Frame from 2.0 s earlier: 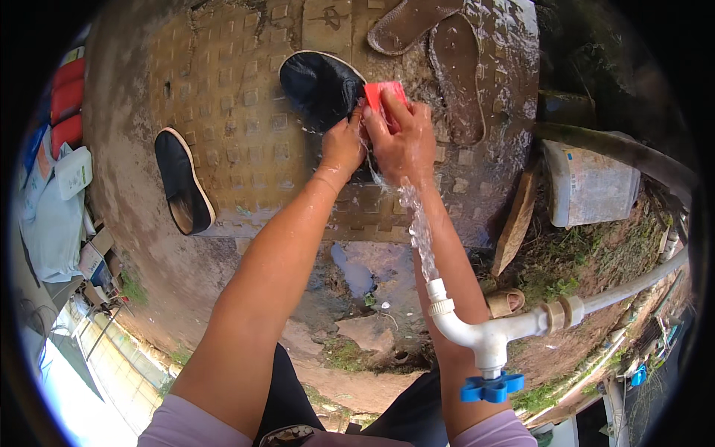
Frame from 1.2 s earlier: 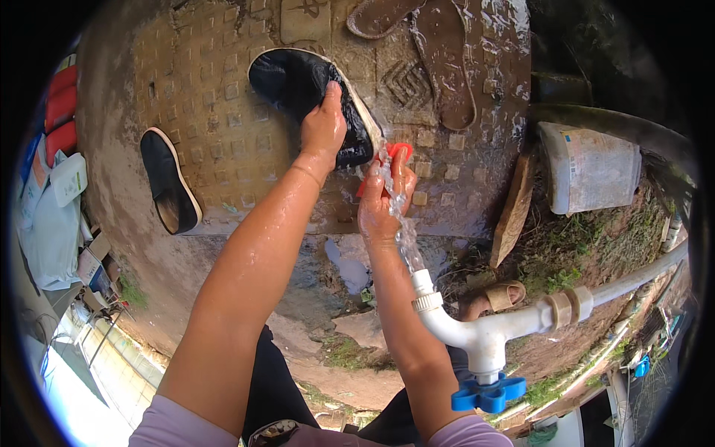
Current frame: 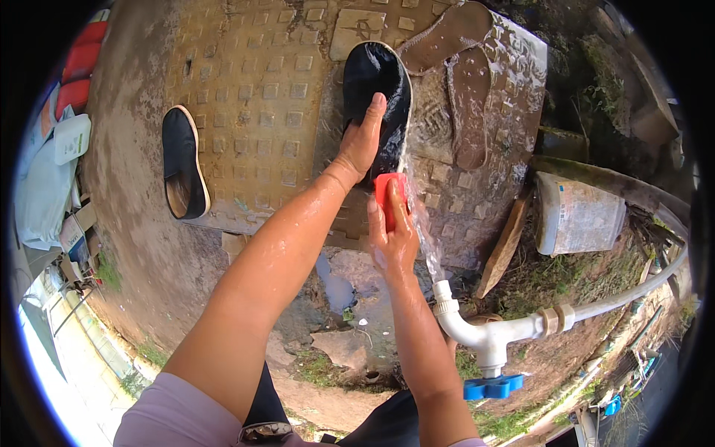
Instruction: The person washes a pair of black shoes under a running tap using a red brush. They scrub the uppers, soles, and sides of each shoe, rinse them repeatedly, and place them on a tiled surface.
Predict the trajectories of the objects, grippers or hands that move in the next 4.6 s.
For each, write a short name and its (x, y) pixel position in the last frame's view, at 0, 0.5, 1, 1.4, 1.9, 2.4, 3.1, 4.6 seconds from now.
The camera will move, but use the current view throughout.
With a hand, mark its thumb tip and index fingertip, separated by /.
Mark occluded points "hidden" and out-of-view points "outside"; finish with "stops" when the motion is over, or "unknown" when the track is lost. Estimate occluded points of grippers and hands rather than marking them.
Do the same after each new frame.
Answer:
black slip-on shoe: (378, 112) (371, 106) (378, 101) (384, 114) (408, 151) (412, 166) (416, 170) (347, 149)
red scrub brush: (391, 198) (421, 98) (405, 134) (408, 145) (444, 134) (429, 179) (435, 197) (437, 139)
left hand: (376, 93)/(389, 105) (376, 103)/(386, 115) (373, 100)/(388, 120) (388, 144)/(387, 140) (401, 136)/(420, 143) (398, 137)/(420, 151) (406, 159)/(405, 177) (345, 143)/(344, 162)
right hand: (375, 180)/(396, 158) (389, 118)/(411, 105) (387, 133)/(403, 118) (390, 153)/(405, 141) (421, 155)/(443, 139) (418, 168)/(440, 146) (421, 197)/(442, 181) (421, 165)/(437, 144)

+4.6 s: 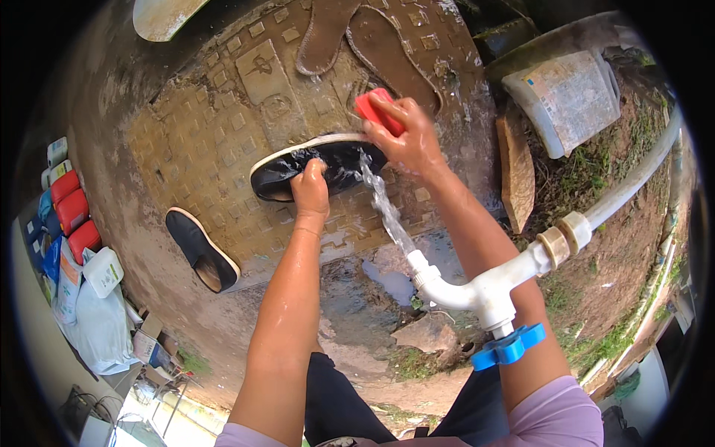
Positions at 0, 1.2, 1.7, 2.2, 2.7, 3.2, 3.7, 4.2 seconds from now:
black slip-on shoe: (320, 165) (358, 166) (357, 139) (368, 169) (378, 161) (382, 158) (381, 159) (388, 159)
red scrub brush: (380, 112) (410, 195) (404, 196) (418, 231) (395, 126) (396, 126) hidden hidden
left hand: (315, 161)/(324, 177) (383, 147)/(362, 169) (386, 152)/(361, 115) (389, 183)/(392, 163) (391, 231)/(355, 188) (397, 210)/(358, 182) (399, 212)/(363, 181) (396, 213)/(366, 181)
right hand: (380, 144)/(384, 117) (397, 193)/(405, 170) (397, 195)/(409, 177) (409, 226)/(418, 204) (381, 148)/(397, 129) (375, 151)/(392, 139) (380, 146)/(398, 134) (385, 171)/(399, 158)

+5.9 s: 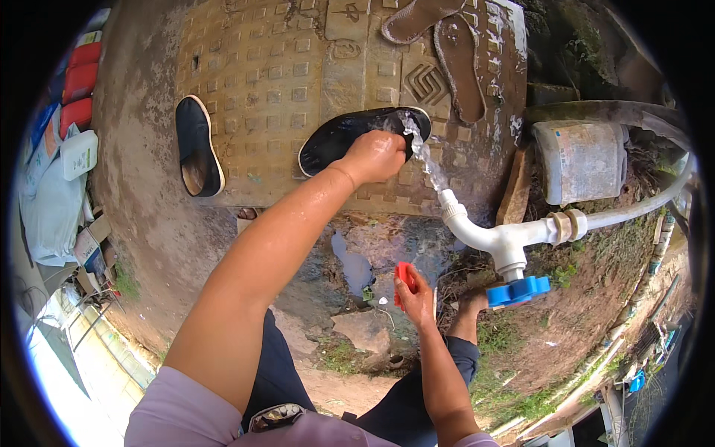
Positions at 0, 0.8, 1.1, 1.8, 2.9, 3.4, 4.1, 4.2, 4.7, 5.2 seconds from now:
black slip-on shoe: (360, 136) (368, 131) (390, 128) (373, 97) (354, 123) (229, 41) (266, 78) (275, 92) (275, 92) (380, 89)
black slip-on shoe: (199, 146) (199, 146) (199, 146) (199, 146) (199, 146) (199, 146) (199, 146) (199, 146) (202, 147) (305, 99)
red scrub brush: (403, 283) (419, 272) (420, 282) (424, 271) (425, 260) (422, 260) (418, 158) (423, 127) (411, 146) hidden
left hand: (397, 160)/(397, 151) (357, 157)/(354, 145) (395, 143)/(390, 115) (355, 92)/(371, 78) (348, 113)/(372, 103) (205, 50)/(223, 45) (292, 133)/(285, 108) (292, 157)/(283, 132) (237, 177)/(231, 169) (380, 127)/(345, 113)
right hand: (400, 275)/(412, 261) (416, 267)/(414, 257) (422, 265)/(420, 267) (425, 262)/(423, 245) (427, 251)/(421, 243) (425, 252)/(419, 243) (424, 159)/(419, 144) (426, 125)/(423, 114) (340, 138)/(360, 131) (408, 153)/(406, 153)

